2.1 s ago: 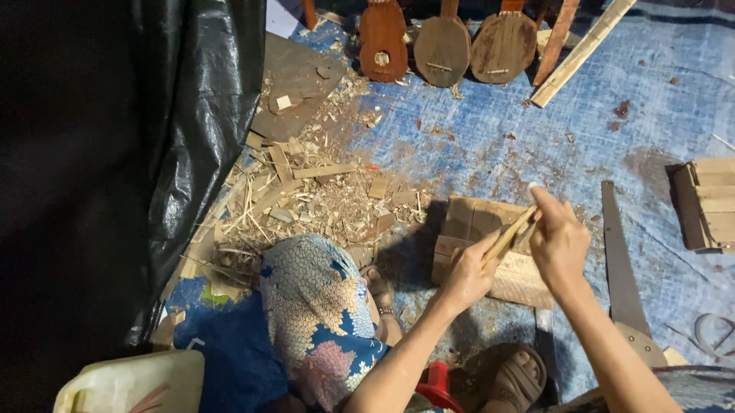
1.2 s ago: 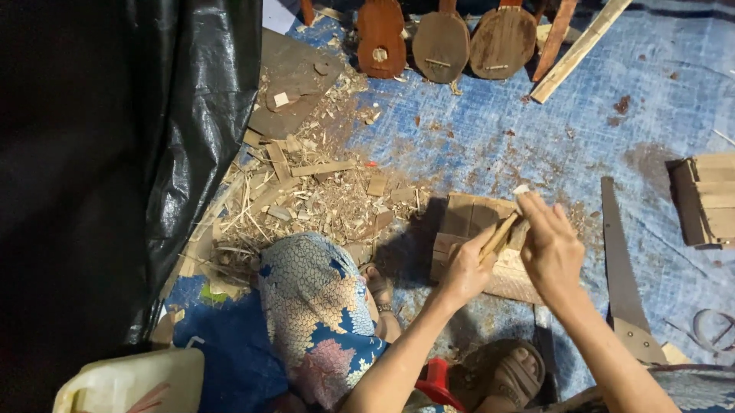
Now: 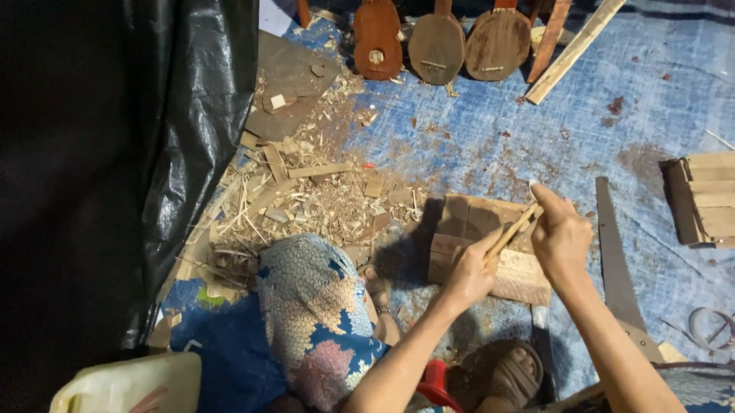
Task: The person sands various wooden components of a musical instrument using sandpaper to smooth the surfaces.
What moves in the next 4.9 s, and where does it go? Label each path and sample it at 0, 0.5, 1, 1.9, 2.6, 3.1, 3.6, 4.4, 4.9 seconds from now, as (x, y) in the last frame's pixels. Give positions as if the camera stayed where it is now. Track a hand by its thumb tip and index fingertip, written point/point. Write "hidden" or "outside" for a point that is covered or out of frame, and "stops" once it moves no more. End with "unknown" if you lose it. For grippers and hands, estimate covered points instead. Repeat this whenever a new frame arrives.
oval wooden panel with braces: (508, 236) (496, 239) (496, 235) (514, 234) (516, 242) (506, 235) (502, 233) (501, 230) (499, 249)
piece of sandpaper: (533, 187) (514, 190) (510, 197) (538, 186) (594, 190) (587, 194) (538, 195) (538, 185) (542, 190)
left hand: (496, 259)/(512, 230) (492, 255)/(508, 229) (494, 250)/(508, 223) (502, 257)/(509, 219) (483, 249)/(473, 238) (488, 254)/(492, 216) (487, 259)/(498, 225) (491, 254)/(501, 226) (488, 251)/(492, 238)
right hand: (552, 208)/(532, 187) (535, 212)/(517, 193) (527, 219)/(508, 198) (557, 198)/(542, 185) (597, 199)/(605, 188) (583, 204)/(595, 199) (547, 207)/(534, 180) (552, 202)/(537, 179) (553, 203)/(538, 177)

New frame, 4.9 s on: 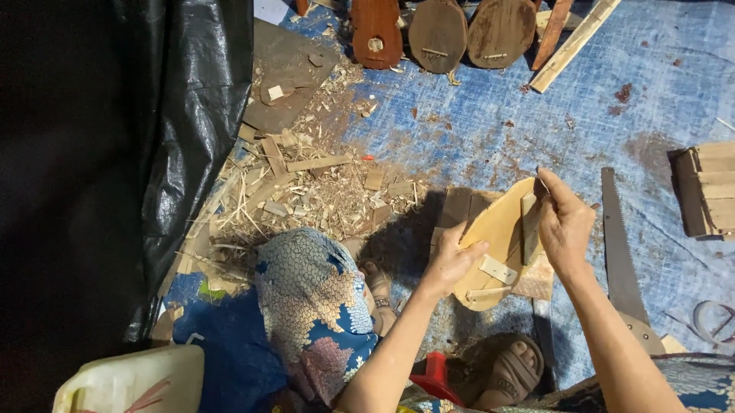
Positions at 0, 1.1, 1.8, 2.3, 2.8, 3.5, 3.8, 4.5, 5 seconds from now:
oval wooden panel with braces: (498, 243) (502, 228) (496, 231) (498, 232) (494, 236) (492, 235) (491, 234) (499, 235) (493, 237)
piece of sandpaper: (541, 184) (543, 184) (521, 181) (524, 180) (519, 184) (505, 199) (505, 199) (522, 185) (505, 192)
left hand: (487, 246)/(491, 233) (492, 252)/(500, 221) (487, 251)/(502, 224) (488, 256)/(506, 232) (485, 257)/(497, 229) (480, 260)/(482, 230) (484, 259)/(485, 230) (493, 261)/(497, 232) (484, 258)/(481, 233)
right hand: (553, 197)/(537, 171) (557, 202)/(544, 175) (532, 206)/(522, 178) (537, 206)/(524, 183) (534, 207)/(519, 182) (516, 228)/(501, 200) (522, 221)/(505, 196) (534, 208)/(519, 181) (523, 209)/(506, 188)

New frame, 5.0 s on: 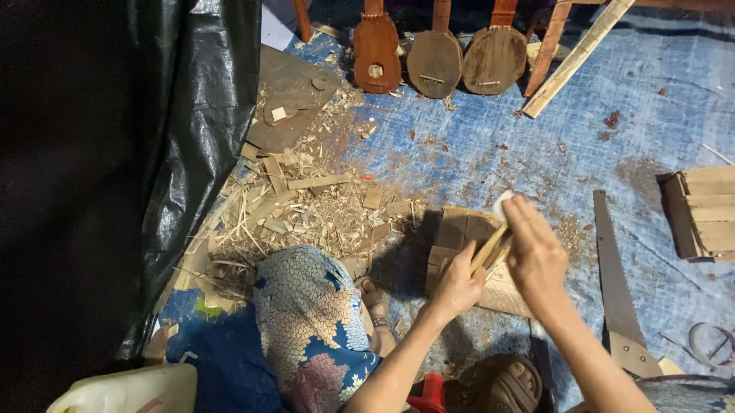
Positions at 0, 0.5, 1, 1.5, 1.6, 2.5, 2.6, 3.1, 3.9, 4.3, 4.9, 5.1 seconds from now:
piece of sandpaper: (502, 205) (510, 200) (492, 212) (590, 202) (593, 201) (549, 203) (530, 200) (496, 204) (481, 222) (503, 200) (487, 220) (502, 207)
left hand: (482, 270)/(478, 245) (484, 274)/(491, 260) (482, 265)/(493, 251) (471, 260)/(474, 252) (470, 259)/(470, 254) (470, 256)/(472, 253) (474, 260)/(479, 250) (482, 268)/(494, 248) (477, 271)/(484, 260) (487, 273)/(506, 253) (481, 269)/(491, 261) (493, 271)/(509, 250)
right hand: (520, 222)/(504, 201) (516, 220)/(505, 197) (511, 234)/(490, 213) (599, 223)/(600, 196) (602, 222)/(600, 196) (560, 222)/(557, 197) (544, 218)/(527, 195) (506, 225)/(491, 204) (498, 244)/(481, 225) (520, 220)/(504, 200) (508, 240)/(488, 220) (523, 220)/(504, 205)

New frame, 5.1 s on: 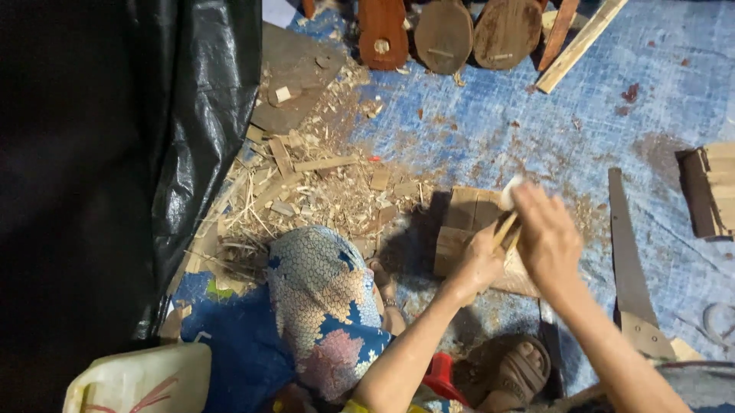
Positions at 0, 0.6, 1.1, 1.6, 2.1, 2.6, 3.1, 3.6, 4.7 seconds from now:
piece of sandpaper: (511, 190) (518, 185) (559, 203) (551, 185) (551, 184) (526, 191) (526, 196) hidden (492, 214)
left hand: (500, 255)/(517, 234) (503, 249)/(517, 237) (506, 260)/(490, 220) (494, 252)/(494, 225) (492, 255)/(493, 234) (497, 254)/(493, 231) (497, 256)/(496, 232) (495, 256)/(500, 240) (485, 241)/(497, 237)
right hand: (532, 203)/(513, 187) (540, 214)/(521, 188) (551, 202)/(547, 188) (561, 201)/(555, 173) (558, 197)/(548, 177) (534, 202)/(525, 181) (537, 208)/(528, 184) (564, 198)/(551, 168) (520, 221)/(493, 200)

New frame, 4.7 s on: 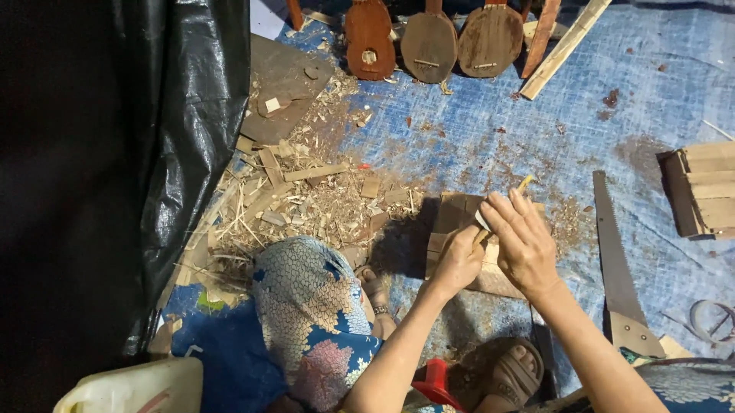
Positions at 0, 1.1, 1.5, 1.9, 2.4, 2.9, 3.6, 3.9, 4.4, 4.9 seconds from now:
oval wooden panel with braces: (487, 231) (485, 230) (495, 226) (492, 228) (493, 228) (490, 231) (487, 223) (486, 221) (500, 221) (504, 219)
piece of sandpaper: (482, 218) (489, 216) (515, 182) (512, 182) (517, 185) (509, 195) (487, 208) (490, 207) (523, 186) (525, 177)
left hand: (476, 245)/(488, 240) (475, 247)/(488, 224) (481, 248)/(498, 219) (482, 247)/(497, 220) (483, 252)/(492, 229) (480, 253)/(491, 233) (477, 241)/(485, 241) (476, 240)/(482, 239) (481, 245)/(493, 230) (484, 247)/(489, 229)
right hand: (510, 224)/(483, 204) (513, 224)/(491, 202) (529, 201)/(515, 174) (529, 202)/(509, 185) (536, 206)/(517, 180) (527, 214)/(505, 193) (507, 218)/(488, 203) (511, 217)/(491, 199) (526, 207)/(512, 185) (540, 193)/(525, 171)

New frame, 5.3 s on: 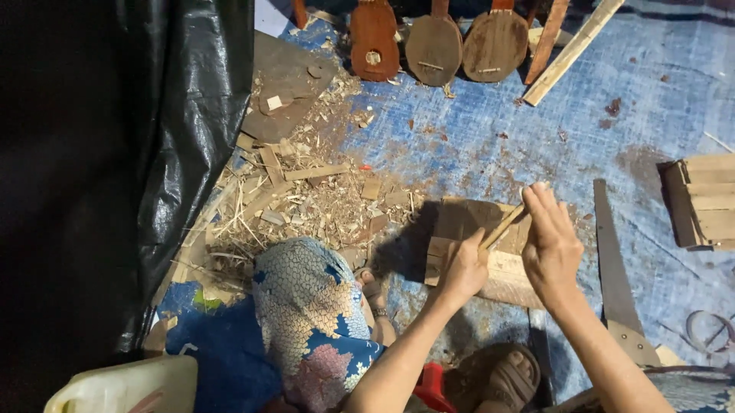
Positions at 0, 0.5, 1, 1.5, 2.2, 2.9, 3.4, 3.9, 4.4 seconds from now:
piece of sandpaper: (527, 194) (530, 185) (525, 193) (504, 203) (472, 218) (471, 222) hidden hidden hidden
left hand: (488, 251)/(490, 231) (485, 255)/(491, 234) (484, 256)/(486, 235) (481, 257)/(482, 242) (480, 248)/(481, 244) (473, 252)/(475, 252) (491, 250)/(497, 228) (487, 250)/(495, 225) (486, 246)/(485, 206)
right hand: (539, 216)/(525, 190) (543, 207)/(528, 182) (541, 209)/(525, 186) (543, 195)/(522, 189) (493, 236)/(470, 216) (492, 239)/(468, 218) (524, 225)/(502, 200) (541, 206)/(521, 191) (562, 209)/(557, 186)

